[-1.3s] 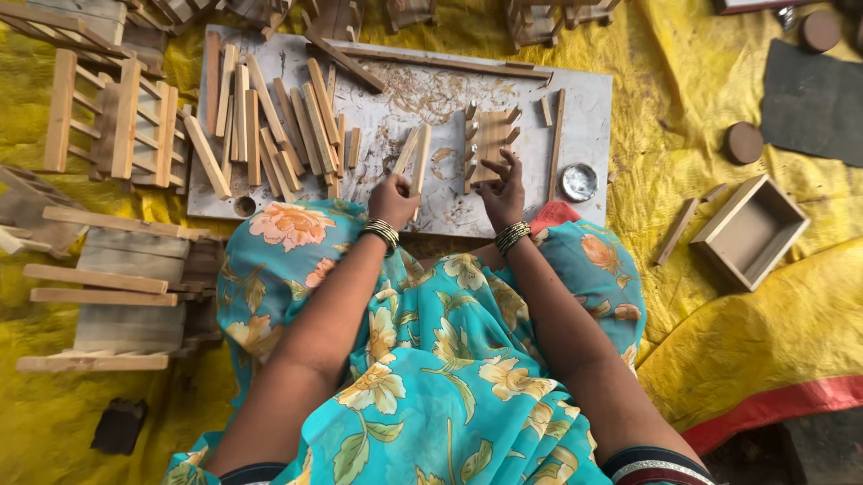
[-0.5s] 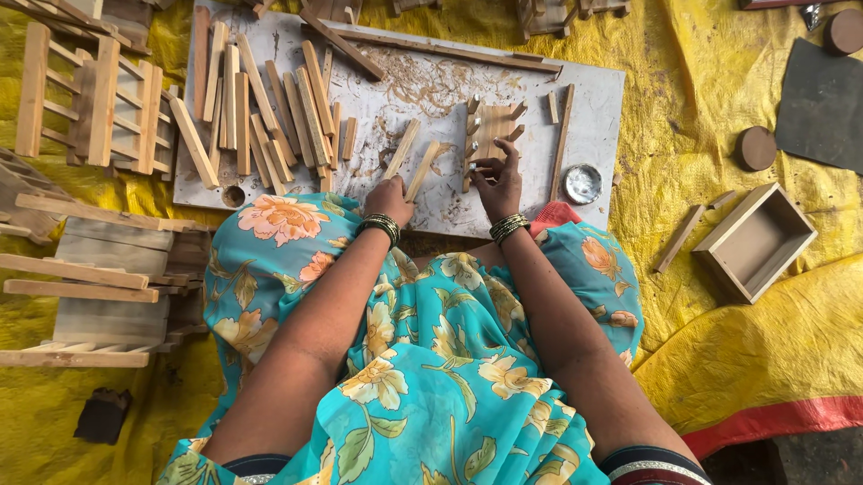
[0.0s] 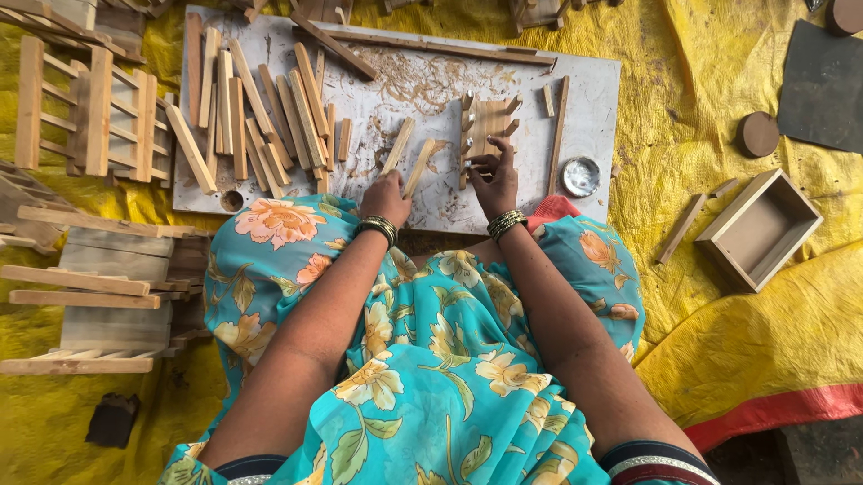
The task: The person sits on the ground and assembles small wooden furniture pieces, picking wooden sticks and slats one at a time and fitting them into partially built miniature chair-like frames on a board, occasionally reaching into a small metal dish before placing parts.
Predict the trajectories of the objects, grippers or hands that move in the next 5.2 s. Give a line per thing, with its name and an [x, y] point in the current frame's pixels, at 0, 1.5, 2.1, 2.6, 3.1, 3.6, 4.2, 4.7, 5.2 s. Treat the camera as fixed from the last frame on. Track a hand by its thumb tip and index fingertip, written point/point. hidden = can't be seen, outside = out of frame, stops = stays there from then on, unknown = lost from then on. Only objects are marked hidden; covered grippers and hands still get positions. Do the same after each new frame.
left hand: [408, 195]/[400, 184] [456, 178]/[456, 160] [456, 173]/[455, 162] [457, 172]/[455, 163] [457, 175]/[456, 165] [458, 176]/[458, 166] [461, 177]/[459, 163] stops
right hand: [471, 170]/[489, 139] [545, 168]/[560, 132] [532, 162]/[542, 129] [536, 163]/[548, 131] [534, 162]/[548, 130] [532, 163]/[545, 131] [534, 160]/[547, 130] [530, 164]/[543, 133] [477, 192]/[492, 143]

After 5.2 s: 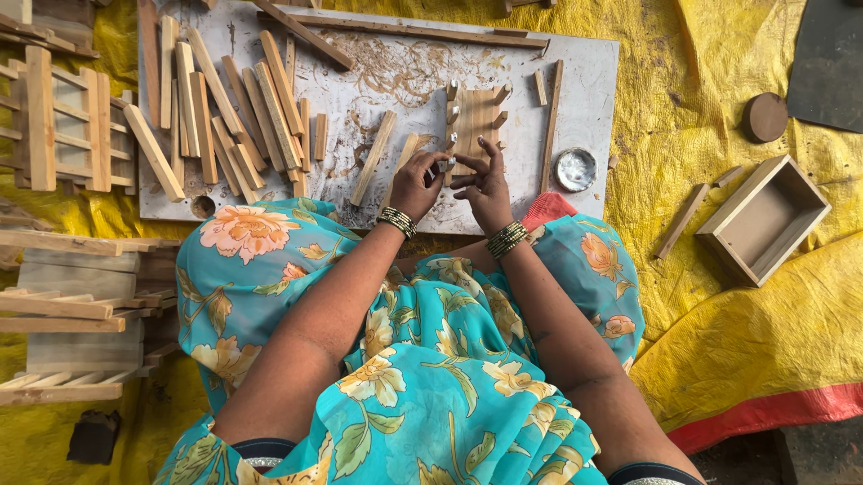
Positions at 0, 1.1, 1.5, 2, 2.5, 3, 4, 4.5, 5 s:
pale wooden stick: [403, 163] [399, 136] [435, 86] [438, 93] stops
left hand: [443, 174]/[448, 156] [409, 154]/[387, 152] [443, 103]/[419, 102] [441, 112]/[418, 110] [438, 113]/[418, 113] [441, 114]/[421, 115] stops
right hand: [467, 190]/[481, 139] [461, 161]/[468, 111] [450, 155]/[457, 105] [446, 156]/[454, 107] [446, 156]/[454, 109] stops

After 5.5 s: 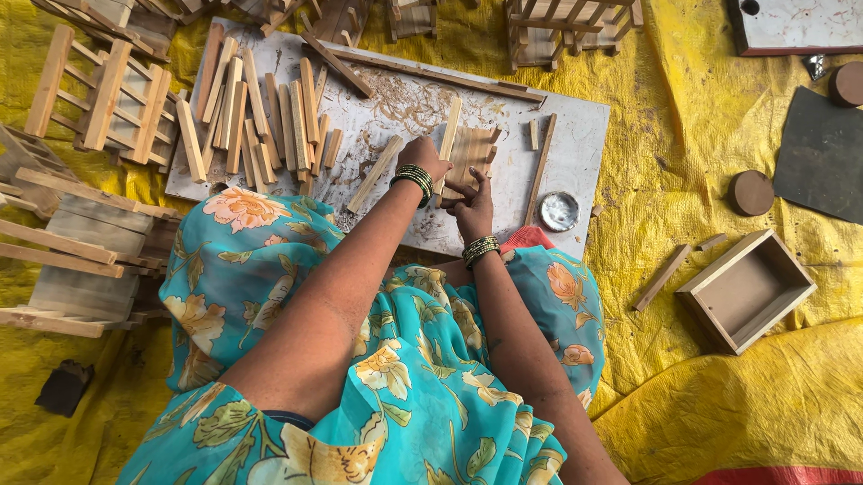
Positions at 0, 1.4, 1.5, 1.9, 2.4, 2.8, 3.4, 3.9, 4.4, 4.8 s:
left hand: [455, 165]/[432, 154] [452, 169]/[430, 160] [452, 158]/[429, 157] [423, 125]/[428, 110] [443, 149]/[451, 124] [455, 157]/[459, 129] [459, 161]/[459, 130] [460, 163]/[459, 131] [460, 160]/[455, 130] [459, 160]/[461, 135]
right hand: [454, 203]/[469, 161] [655, 251]/[694, 223] [585, 219]/[640, 200] [525, 194]/[557, 166] [479, 165]/[505, 134] [473, 168]/[500, 142] stops

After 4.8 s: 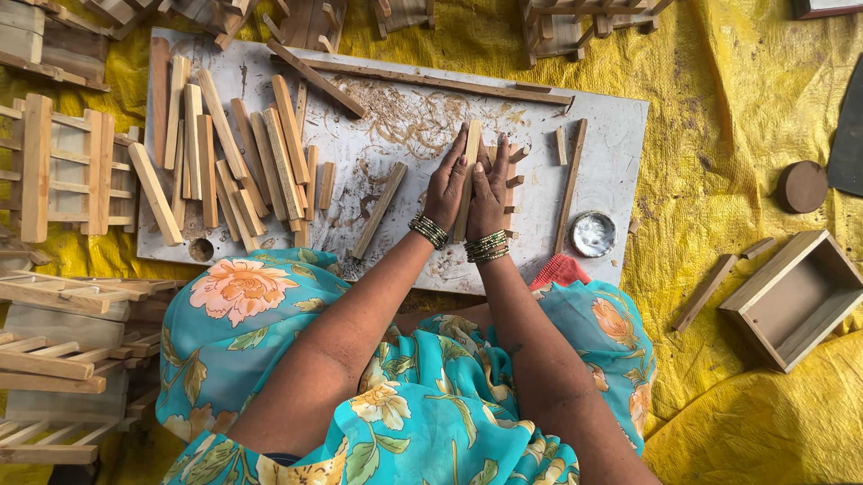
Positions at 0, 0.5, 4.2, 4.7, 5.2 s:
pale wooden stick: [379, 210] [379, 210] [379, 210] [379, 210] [374, 180]
left hand: [464, 157]/[464, 126] [465, 159]/[463, 128] [281, 190]/[302, 174] [286, 189]/[301, 179] [376, 190]/[360, 174]

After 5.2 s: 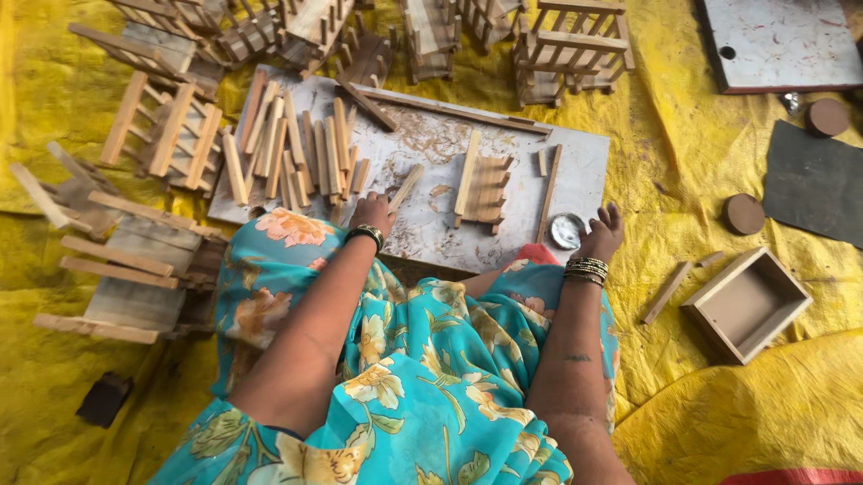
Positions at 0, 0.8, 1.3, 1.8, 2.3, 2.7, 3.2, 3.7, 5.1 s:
pale wooden stick: [401, 194] [398, 179] [412, 180] [415, 177] [416, 176] [416, 176] [421, 179] [421, 179] [432, 178]
left hand: [399, 211]/[388, 197] [403, 205]/[392, 200] [415, 207]/[406, 204] [417, 206]/[409, 203] [417, 205]/[410, 203] [416, 205]/[410, 202] [417, 205]/[412, 202] [418, 203]/[414, 201] [426, 209]/[425, 207]
right hand: [595, 215]/[617, 193] [592, 259]/[587, 231] [599, 262]/[590, 237] [600, 246]/[589, 228] [605, 255]/[590, 230] [564, 260]/[568, 240] [565, 255]/[566, 240] [574, 251]/[578, 231] [554, 202]/[533, 181]

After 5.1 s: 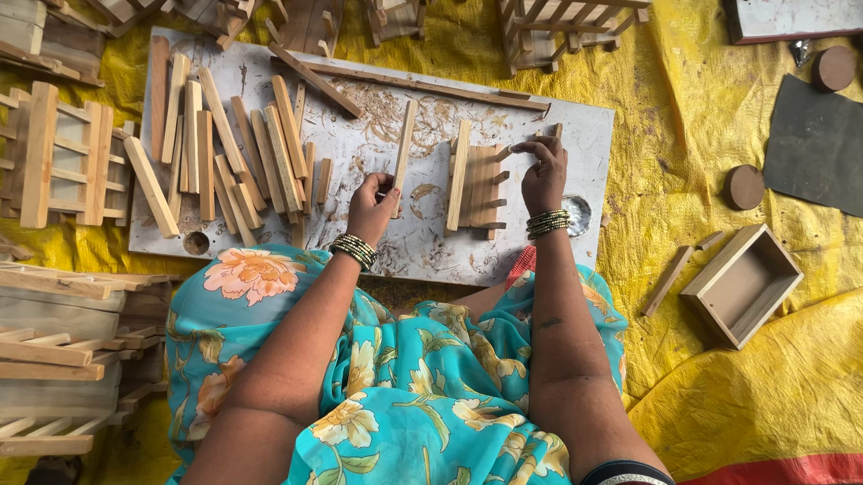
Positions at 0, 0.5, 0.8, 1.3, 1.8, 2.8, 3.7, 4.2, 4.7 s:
pale wooden stick: [403, 155] [406, 156] [406, 155] [406, 154] [397, 154] [339, 148] [332, 144] [332, 142] [337, 152]
left hand: [398, 189]/[397, 185] [402, 189]/[401, 185] [402, 189]/[402, 185] [401, 187]/[401, 183] [393, 185]/[392, 180] [348, 167]/[346, 166] [341, 163]/[339, 159] [343, 160]/[341, 157] [345, 175]/[346, 171]
right hand: [541, 171]/[519, 150] [540, 174]/[515, 149] [535, 179]/[513, 141] [539, 179]/[514, 152] [581, 203]/[580, 184] outside/[629, 440] outside unknown

